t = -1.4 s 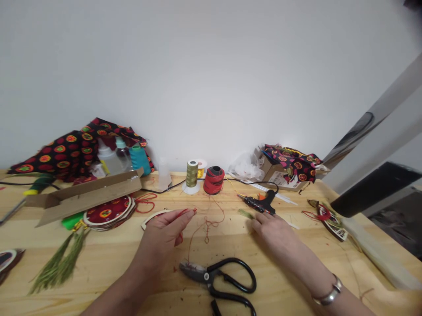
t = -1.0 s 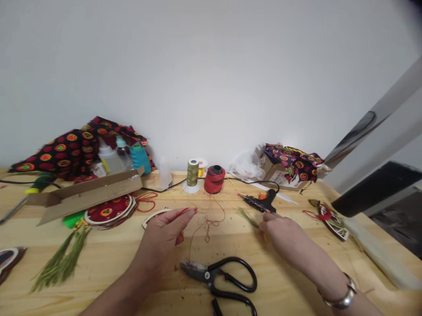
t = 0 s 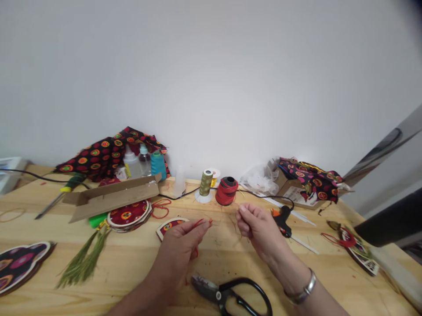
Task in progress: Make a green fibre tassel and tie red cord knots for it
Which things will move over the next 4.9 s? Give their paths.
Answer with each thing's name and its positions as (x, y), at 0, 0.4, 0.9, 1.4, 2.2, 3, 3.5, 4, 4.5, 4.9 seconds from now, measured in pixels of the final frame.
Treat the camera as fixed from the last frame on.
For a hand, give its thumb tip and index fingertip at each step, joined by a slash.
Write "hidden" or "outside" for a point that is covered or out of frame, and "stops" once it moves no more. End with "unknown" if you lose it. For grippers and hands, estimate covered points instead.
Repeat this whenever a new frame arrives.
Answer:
red cord piece: (206, 222) (207, 224) (205, 228) (211, 237) (210, 234) (213, 235) (212, 234) (214, 233) (214, 235) (215, 237)
thin red thread: (232, 230) (221, 224) (214, 237) (224, 231) (218, 246) (226, 240) (223, 235) (223, 234) (224, 241) (226, 242)
left hand: (212, 221)/(210, 232) (213, 222)/(212, 238) (210, 223)/(211, 228) (219, 232)/(221, 247) (218, 230)/(217, 236) (219, 232)/(218, 248) (218, 229)/(215, 244) (220, 232)/(219, 244) (220, 231)/(217, 249) (220, 232)/(216, 251)
right hand: (238, 205)/(240, 217) (225, 224)/(227, 236) (219, 241)/(217, 249) (225, 221)/(219, 227) (216, 247)/(215, 247) (228, 223)/(224, 229) (222, 232)/(224, 229) (223, 236)/(223, 241) (224, 230)/(225, 236) (222, 238)/(218, 231)

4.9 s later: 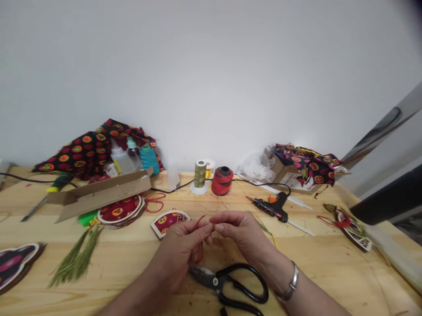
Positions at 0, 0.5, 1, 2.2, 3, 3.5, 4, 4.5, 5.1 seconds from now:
red cord piece: (207, 228) (211, 237) (219, 236) (216, 228) (205, 222) (201, 229) (204, 231) (209, 230) (214, 226)
thin red thread: (217, 233) (218, 235) (228, 215) (224, 233) hidden hidden hidden hidden hidden
left hand: (213, 222)/(209, 242) (214, 225)/(218, 235) (194, 212)/(198, 205) (217, 231)/(222, 241) (200, 214)/(204, 214) (190, 207)/(186, 212) (187, 204)/(174, 234) (216, 234)/(223, 223) (215, 229)/(220, 235)
right hand: (214, 228)/(211, 222) (216, 223)/(220, 228) (233, 206)/(235, 212) (226, 211)/(221, 211) (211, 231)/(209, 241) (217, 222)/(216, 233) (220, 222)/(218, 234) (220, 225)/(221, 239) (222, 221)/(224, 231)

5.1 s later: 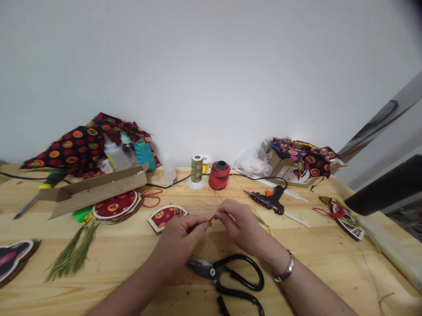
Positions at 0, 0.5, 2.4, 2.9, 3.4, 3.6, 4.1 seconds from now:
black-handled scissors: (222, 274) (222, 274) hidden (232, 237) stops
red cord piece: (210, 219) (212, 218) (199, 208) (205, 217) stops
left hand: (211, 222)/(217, 227) (212, 221)/(219, 222) (201, 206)/(204, 212) (209, 214)/(213, 218) (207, 214)/(212, 217) stops

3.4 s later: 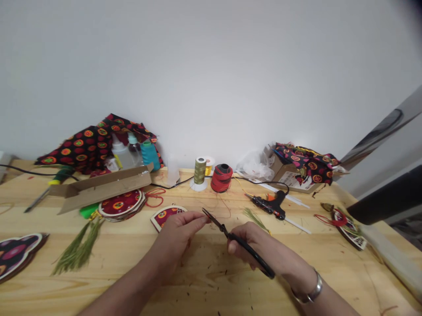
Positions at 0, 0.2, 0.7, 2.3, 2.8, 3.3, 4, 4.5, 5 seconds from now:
black-handled scissors: (233, 238) (233, 238) (233, 237) hidden (226, 297) stops
red cord piece: (208, 219) (208, 219) (208, 219) (199, 207) (202, 209) (202, 210) (206, 210) (209, 213) (210, 214)
thin red thread: (226, 209) (226, 209) (226, 209) (226, 209) (226, 209) (225, 215) (214, 228) stops
left hand: (210, 216)/(214, 219) (210, 216)/(214, 220) (209, 215)/(211, 219) (198, 205)/(199, 209) (202, 208)/(202, 212) (202, 208)/(204, 212) (203, 208)/(210, 214) (207, 212)/(209, 224) (208, 213)/(211, 220)

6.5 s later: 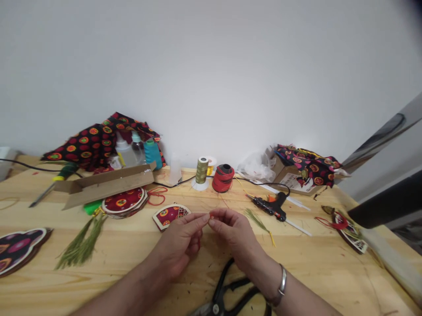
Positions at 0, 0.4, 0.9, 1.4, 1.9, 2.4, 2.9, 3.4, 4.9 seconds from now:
red cord piece: (211, 217) (209, 222) (211, 221) (216, 219) (214, 212) (213, 219) (219, 215) (226, 208) (211, 220)
thin red thread: (212, 228) (208, 230) (211, 231) (219, 228) (224, 219) (214, 227) (225, 214) (249, 192) (219, 205)
left hand: (210, 214)/(209, 220) (212, 216)/(212, 222) (213, 216)/(214, 225) (219, 224)/(216, 237) (203, 214)/(207, 207) (214, 218)/(222, 220) (216, 220)/(220, 225) (215, 218)/(217, 224) (215, 220)/(213, 228)
right hand: (208, 221)/(210, 218) (209, 220)/(209, 216) (216, 216)/(216, 222) (222, 210)/(223, 217) (233, 202)/(232, 209) (219, 216)/(216, 222) (227, 207)/(226, 214) (249, 190)/(248, 198) (211, 243)/(206, 249)

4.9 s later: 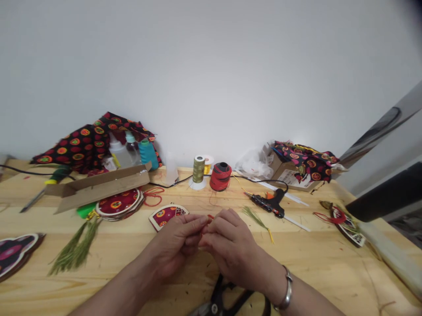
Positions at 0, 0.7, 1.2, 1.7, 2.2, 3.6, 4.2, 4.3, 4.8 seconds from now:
red cord piece: (208, 219) (199, 230) (198, 236) (197, 243) (199, 264) (196, 261) (196, 265) (197, 265) (200, 270)
thin red thread: (215, 204) (212, 205) (208, 200) (206, 202) (208, 205) (211, 197) (224, 209) (223, 223) hidden
left hand: (211, 219)/(210, 227) (208, 218)/(205, 224) (207, 216)/(208, 219) (207, 215)/(208, 220) (209, 217)/(208, 229) (206, 215)/(207, 221) (208, 216)/(209, 223) (208, 217)/(209, 224) (216, 227)/(213, 236)
right hand: (208, 242)/(203, 250) (202, 275)/(196, 288) outside outside (214, 230)/(207, 230) (259, 132)/(252, 148) (250, 176)/(250, 182) (246, 191)/(249, 200) (222, 207)/(203, 207)

